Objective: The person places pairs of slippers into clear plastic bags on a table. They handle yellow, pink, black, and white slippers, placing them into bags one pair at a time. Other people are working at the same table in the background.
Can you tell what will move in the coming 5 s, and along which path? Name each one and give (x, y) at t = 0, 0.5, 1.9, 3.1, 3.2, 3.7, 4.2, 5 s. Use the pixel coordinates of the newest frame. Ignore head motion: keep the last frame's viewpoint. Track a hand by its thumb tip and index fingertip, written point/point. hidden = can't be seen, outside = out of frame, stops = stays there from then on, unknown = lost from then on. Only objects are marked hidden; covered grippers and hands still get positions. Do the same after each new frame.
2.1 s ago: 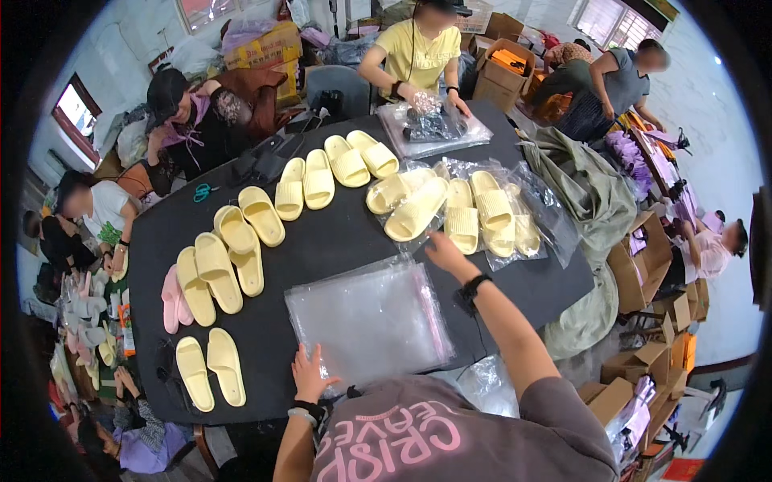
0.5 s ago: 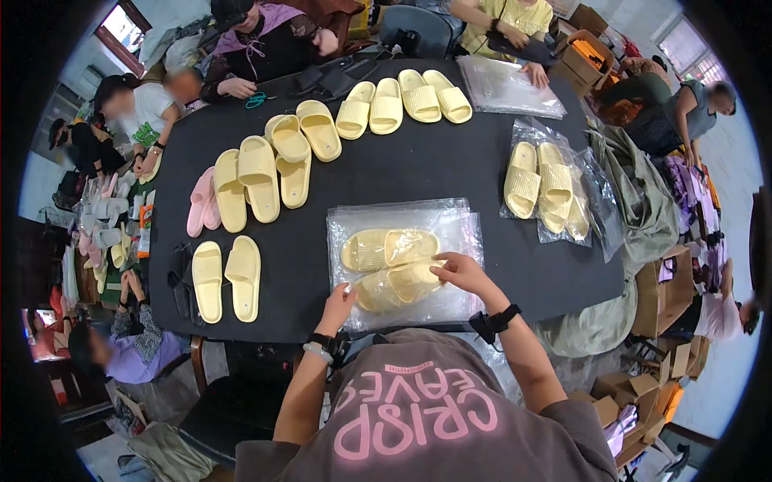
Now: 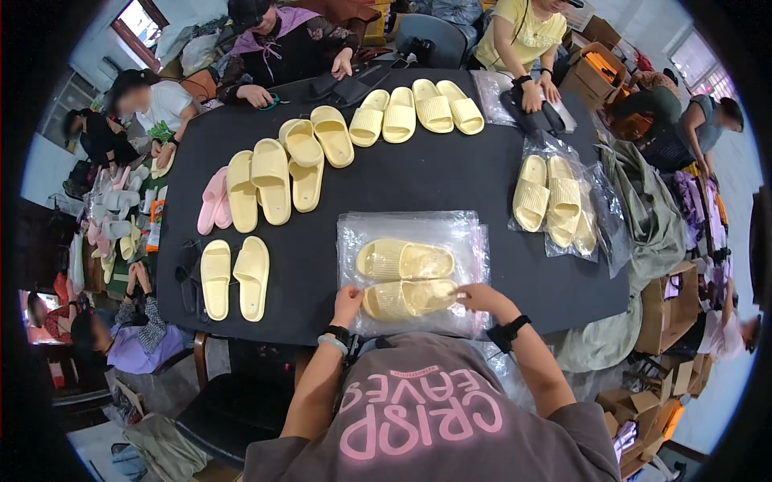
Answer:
pair of yellow slippers: (407, 280) (403, 276) (415, 276) (425, 269) (422, 271) (427, 270) (427, 274) (263, 290)
left hand: (363, 292)/(357, 291) (360, 293)/(364, 295) (360, 283)/(363, 282) (384, 304)/(385, 297) (394, 303)/(396, 296) (419, 289)/(420, 283) (408, 276)/(406, 273) (253, 284)/(243, 288)
right hand: (459, 303)/(452, 295) (417, 301)/(409, 293) (430, 278)/(426, 269) (426, 288)/(428, 281) (424, 290)/(425, 281) (440, 305)/(429, 295) (463, 302)/(463, 288) (460, 309)/(458, 299)

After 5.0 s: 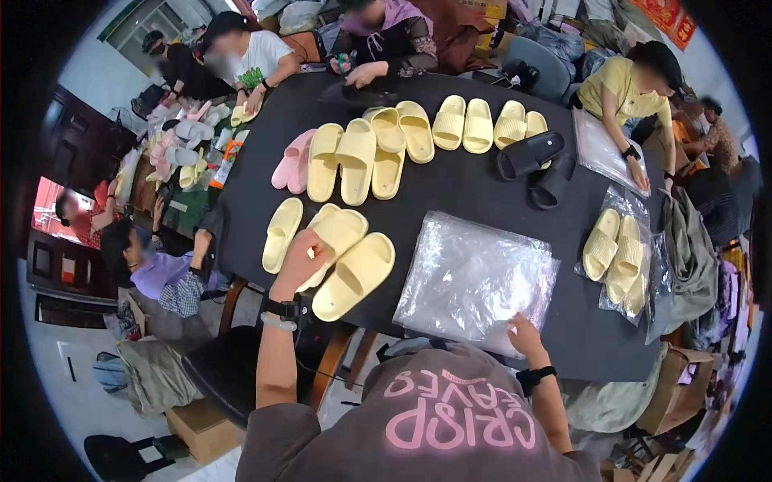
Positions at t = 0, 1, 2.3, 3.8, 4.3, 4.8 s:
pair of yellow slippers: (341, 260) (311, 253) (268, 227) stops
pair of yellow slippers: (613, 247) (613, 247) (613, 247) (600, 258) (498, 279) (479, 280)
clear plastic bag: (614, 242) (614, 242) (614, 242) (598, 260) (498, 281) (479, 284)
left hand: (328, 251)/(317, 252) (324, 260)/(328, 242) (419, 328)/(423, 288) (423, 332)/(434, 299) (423, 308)/(421, 292) (416, 289)/(416, 286)
right hand: (508, 333)/(509, 323) (509, 334)/(519, 323) (491, 350)/(503, 328) (612, 252)/(613, 252) (536, 307)/(537, 292) (511, 309)/(521, 310)

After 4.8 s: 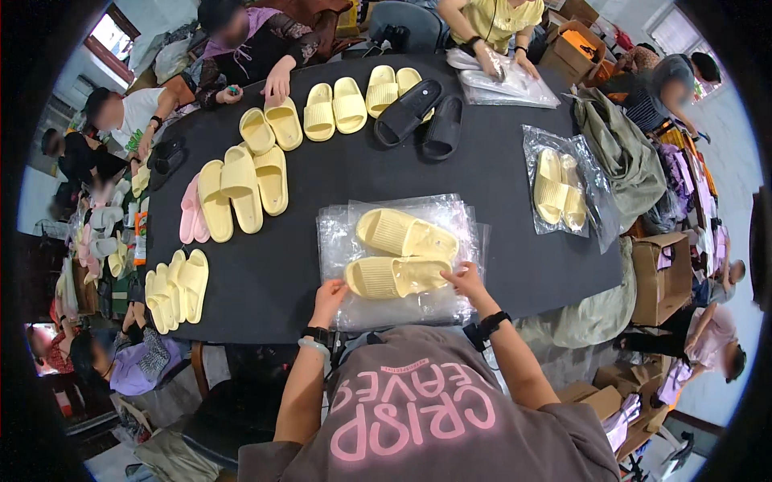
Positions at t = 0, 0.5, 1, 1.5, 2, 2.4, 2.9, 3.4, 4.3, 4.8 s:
pair of yellow slippers: (402, 254) (397, 270) (394, 267) (492, 263) (417, 253) (416, 260) (413, 260) (415, 259) (239, 281) (240, 284)
left hand: (344, 286)/(344, 284) (336, 308)/(331, 296) (342, 308)/(340, 279) (339, 313)/(337, 287) (345, 314)/(332, 284) (331, 288)/(318, 263) (342, 253)/(335, 232) (431, 280)/(424, 260) (242, 300)/(239, 285) (348, 296)/(322, 282)
right hand: (444, 271)/(457, 267) (461, 269)/(452, 272) (400, 287)/(391, 277) (504, 276)/(495, 271) (434, 270)/(423, 254) (428, 285)/(421, 269) (462, 293)/(460, 280) (463, 291)/(460, 278) (465, 295)/(460, 277) (450, 279)/(471, 257)

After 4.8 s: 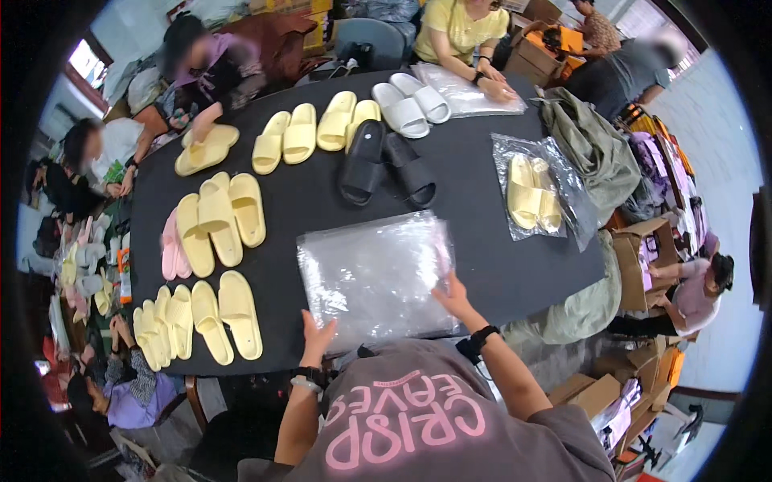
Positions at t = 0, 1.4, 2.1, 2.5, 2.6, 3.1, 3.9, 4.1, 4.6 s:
pair of yellow slippers: (533, 193) (476, 248) (369, 264) (368, 262) (370, 268) (381, 293) (496, 265) (488, 256) (379, 271)
clear plastic bag: (530, 187) (476, 253) (377, 271) (376, 270) (373, 274) (380, 288) (376, 278) stops
left hand: (333, 321)/(306, 309) (352, 337)/(338, 311) (313, 303)/(306, 300) (302, 290)/(300, 289) (298, 296)/(296, 294) (328, 323)/(327, 310) (352, 320)/(330, 300) (352, 323)/(322, 302) (345, 317)/(323, 298)
right hand: (432, 293)/(450, 269) (494, 210)/(497, 201) (427, 278)/(433, 275) (429, 266)/(427, 266) (440, 268)/(437, 268) (409, 313)/(398, 307) (503, 283)/(502, 278) (495, 274)/(492, 265) (386, 293)/(381, 273)

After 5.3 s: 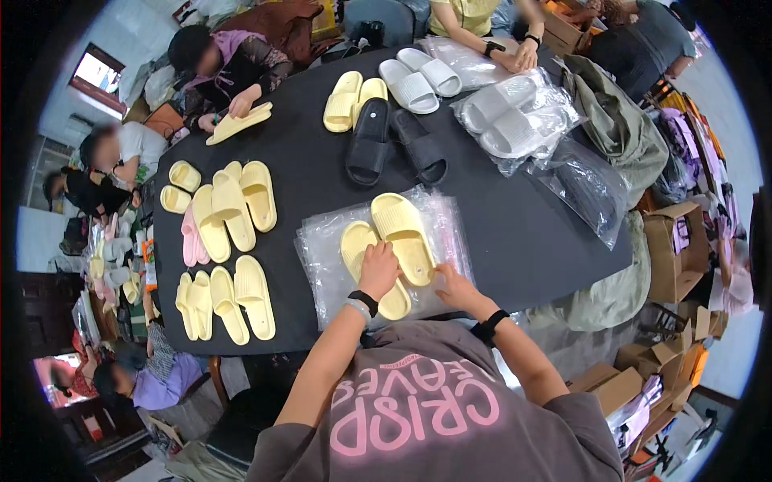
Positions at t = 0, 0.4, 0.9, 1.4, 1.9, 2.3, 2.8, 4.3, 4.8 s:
pair of yellow slippers: (388, 253) (386, 255) (290, 268) (242, 296) (170, 305) stops
left hand: (399, 272)/(392, 261) (376, 259)/(379, 261) (253, 284)/(262, 289) (212, 309)/(209, 313) (158, 307)/(151, 303) (296, 292)/(281, 274) (365, 304)/(332, 270) (374, 298)/(362, 257) unknown
right hand: (438, 292)/(438, 269) (436, 292)/(438, 271) (442, 290)/(439, 283) (449, 286)/(444, 278) (451, 284)/(445, 277) (453, 276)/(449, 274) (441, 307)/(440, 281) (455, 250)/(468, 254) (407, 161)/(386, 144)

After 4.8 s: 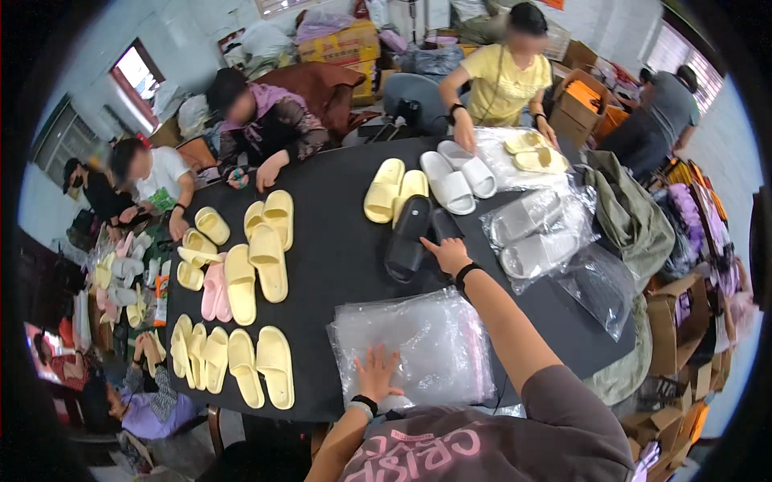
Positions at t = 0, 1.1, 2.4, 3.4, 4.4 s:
pair of black slippers: (422, 239) (299, 263) stops
pair of white slippers: (536, 237) (536, 237) (486, 276) (400, 366) (409, 360)
clear plastic bag: (538, 237) (538, 237) (489, 279) (403, 367) (413, 358)
right hand: (440, 259)/(423, 240) (467, 397)/(465, 365) (514, 286)/(518, 287) (457, 371)/(458, 370) (451, 381)/(434, 371)

